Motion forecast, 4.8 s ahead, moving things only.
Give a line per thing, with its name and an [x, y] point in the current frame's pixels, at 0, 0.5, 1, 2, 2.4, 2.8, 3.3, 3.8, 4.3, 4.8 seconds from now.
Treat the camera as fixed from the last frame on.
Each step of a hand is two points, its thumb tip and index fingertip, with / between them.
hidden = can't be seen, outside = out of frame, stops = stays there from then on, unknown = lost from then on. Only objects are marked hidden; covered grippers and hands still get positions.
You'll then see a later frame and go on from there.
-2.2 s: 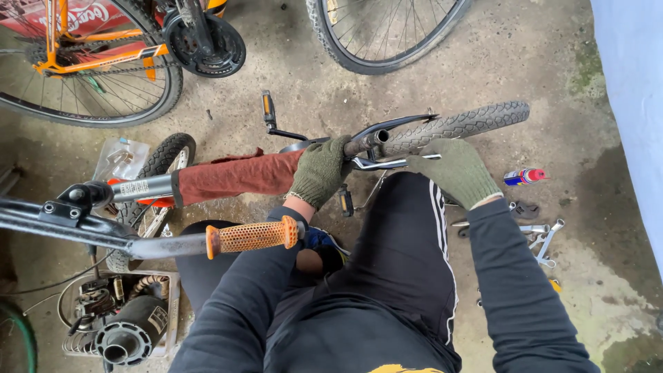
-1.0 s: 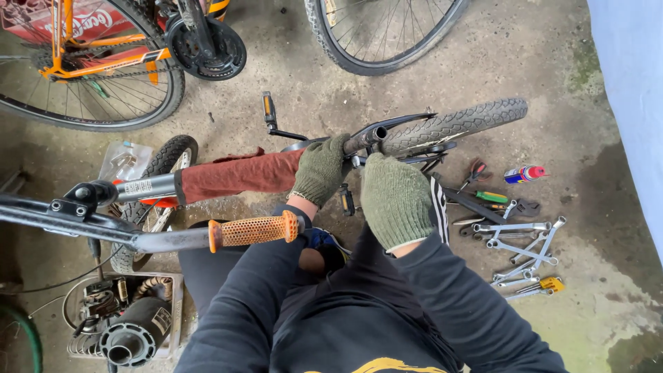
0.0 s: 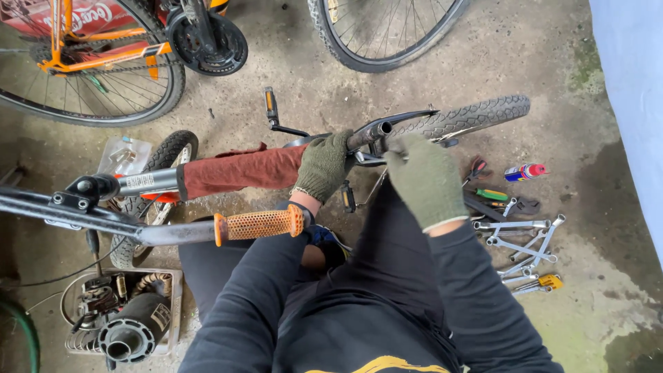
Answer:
silver offset ring wrench: [392, 160] [364, 170] [349, 175] [400, 165] [387, 179] [401, 159] [410, 161] [407, 158] [411, 156] [405, 156]
right hand: [389, 154]/[392, 148] [353, 165]/[355, 162] [325, 174]/[326, 163] [417, 162]/[422, 159] [383, 179]/[384, 173] [376, 171]/[367, 156] [383, 170]/[373, 159] [380, 169]/[368, 159] [370, 165]/[370, 146] [369, 169]/[370, 154]

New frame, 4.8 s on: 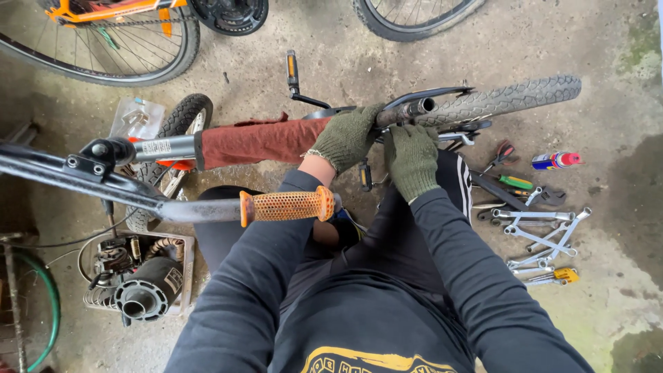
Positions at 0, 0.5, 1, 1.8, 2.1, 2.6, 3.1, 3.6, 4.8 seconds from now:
small bicycle with red cloth on its frame: [311, 139] [312, 139] [311, 132] [309, 134] [315, 133] [314, 132] [315, 124] [321, 119] [327, 137]
silver offset ring wrench: [429, 135] [425, 136] [385, 164] [390, 154] [395, 149] [402, 142] [395, 140] [390, 137] hidden
left hand: [378, 129]/[380, 112] [379, 128]/[381, 111] [374, 129]/[383, 105] [375, 133]/[384, 99] [406, 128]/[405, 90] [333, 155]/[319, 145] [262, 109]/[259, 114] [263, 101]/[270, 100] [374, 122]/[372, 111]
right hand: [388, 145]/[391, 130] [385, 136]/[387, 132] [380, 130]/[381, 134] [380, 124]/[385, 122] [387, 128]/[395, 122] [384, 137]/[392, 125] [379, 130]/[387, 134] [373, 132]/[383, 140] [387, 141]/[392, 132]

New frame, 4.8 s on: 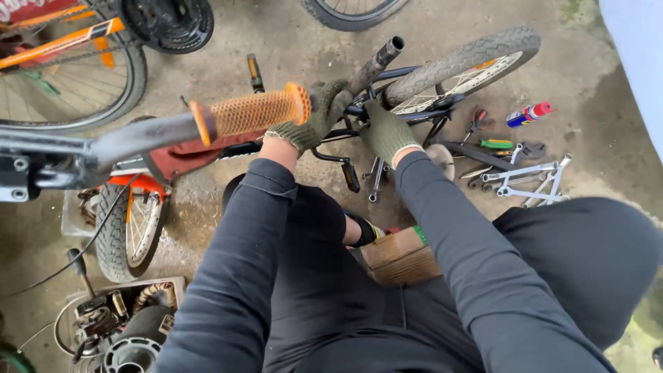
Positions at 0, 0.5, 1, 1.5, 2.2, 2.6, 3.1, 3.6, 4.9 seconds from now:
small bicycle with red cloth on its frame: [300, 130] [299, 118] [301, 108] [308, 116] stops
silver offset ring wrench: hidden hidden [407, 135] [400, 130] [382, 122] [368, 125] [338, 131] [338, 129] [345, 134]
left hand: [345, 99]/[341, 90] [352, 95]/[346, 79] [352, 90]/[354, 79] [352, 84]/[343, 81] [354, 87]/[351, 84] [353, 92]/[349, 82] [357, 90]/[357, 81] [355, 89]/[356, 79] [359, 100]/[357, 85]
right hand: [365, 123]/[368, 113] [365, 124]/[368, 109] [372, 139]/[376, 107] [380, 129]/[381, 114] [361, 112]/[363, 100] [358, 109]/[354, 114] [357, 104]/[345, 112] [355, 102]/[342, 103] [361, 108]/[353, 108]

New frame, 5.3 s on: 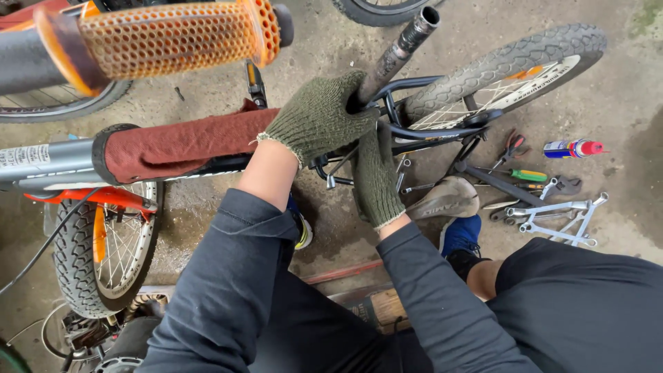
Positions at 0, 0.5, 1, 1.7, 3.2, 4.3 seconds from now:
silver offset ring wrench: [351, 153] [355, 148] [342, 145] [354, 147] [454, 107] [450, 113]
left hand: [376, 115]/[360, 98] [370, 106]/[360, 92] [372, 111]/[355, 98] [371, 107]/[359, 92] [373, 129]/[365, 96] [359, 131]/[369, 97]
right hand: [358, 147]/[362, 119] [345, 159]/[340, 146] [307, 166]/[311, 143] [337, 149]/[338, 138] [405, 131]/[397, 122] [385, 135]/[397, 130]

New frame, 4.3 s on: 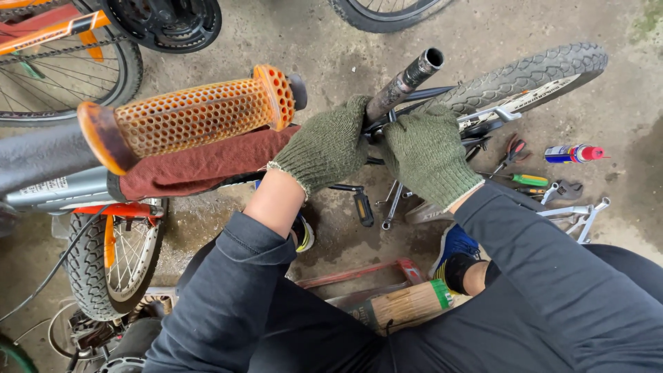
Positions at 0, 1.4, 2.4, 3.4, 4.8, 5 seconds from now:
silver offset ring wrench: [451, 121] [441, 127] [394, 177] [362, 163] [340, 178] [377, 198]
left hand: [360, 140]/[370, 107] [374, 144]/[367, 116] [367, 129]/[366, 99] [361, 131]/[372, 109] [374, 130]/[373, 114] [375, 133]/[379, 112]
right hand: [386, 142]/[398, 137] [390, 147]/[396, 139] [384, 158]/[387, 139] [378, 121]/[391, 123] [363, 147]/[373, 142] [400, 175]/[408, 171]

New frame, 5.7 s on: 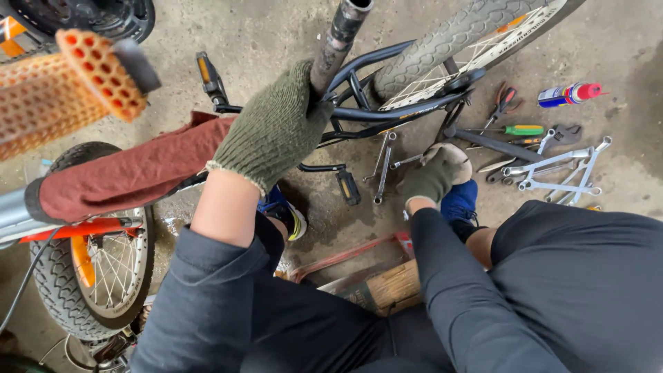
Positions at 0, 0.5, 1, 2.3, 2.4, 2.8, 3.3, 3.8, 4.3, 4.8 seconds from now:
small bicycle with red cloth on its frame: [254, 135] [255, 119] [253, 133] [266, 116] [266, 116] [261, 138] [267, 135] [266, 139] [285, 131] [282, 126]
silver offset ring wrench: [416, 186] [395, 182] [379, 178] [389, 175] [402, 173] [413, 169] [442, 203] [426, 177] [538, 84] [564, 65]
left hand: [324, 108]/[319, 78] [321, 96]/[319, 72] [321, 97]/[316, 78] [325, 100]/[326, 73] [325, 101]/[326, 77] [339, 119]/[328, 95] [335, 108]/[331, 93] [335, 111]/[327, 91] [356, 104]/[342, 90] [359, 91]/[350, 74]
right hand: [410, 160]/[415, 150] [378, 169]/[384, 172] [388, 185]/[391, 185] [393, 191]/[401, 194] [400, 185]/[407, 187] [421, 171]/[429, 182] [497, 241]/[462, 227] [460, 207]/[419, 189] [535, 113]/[507, 88] [555, 95]/[537, 52]

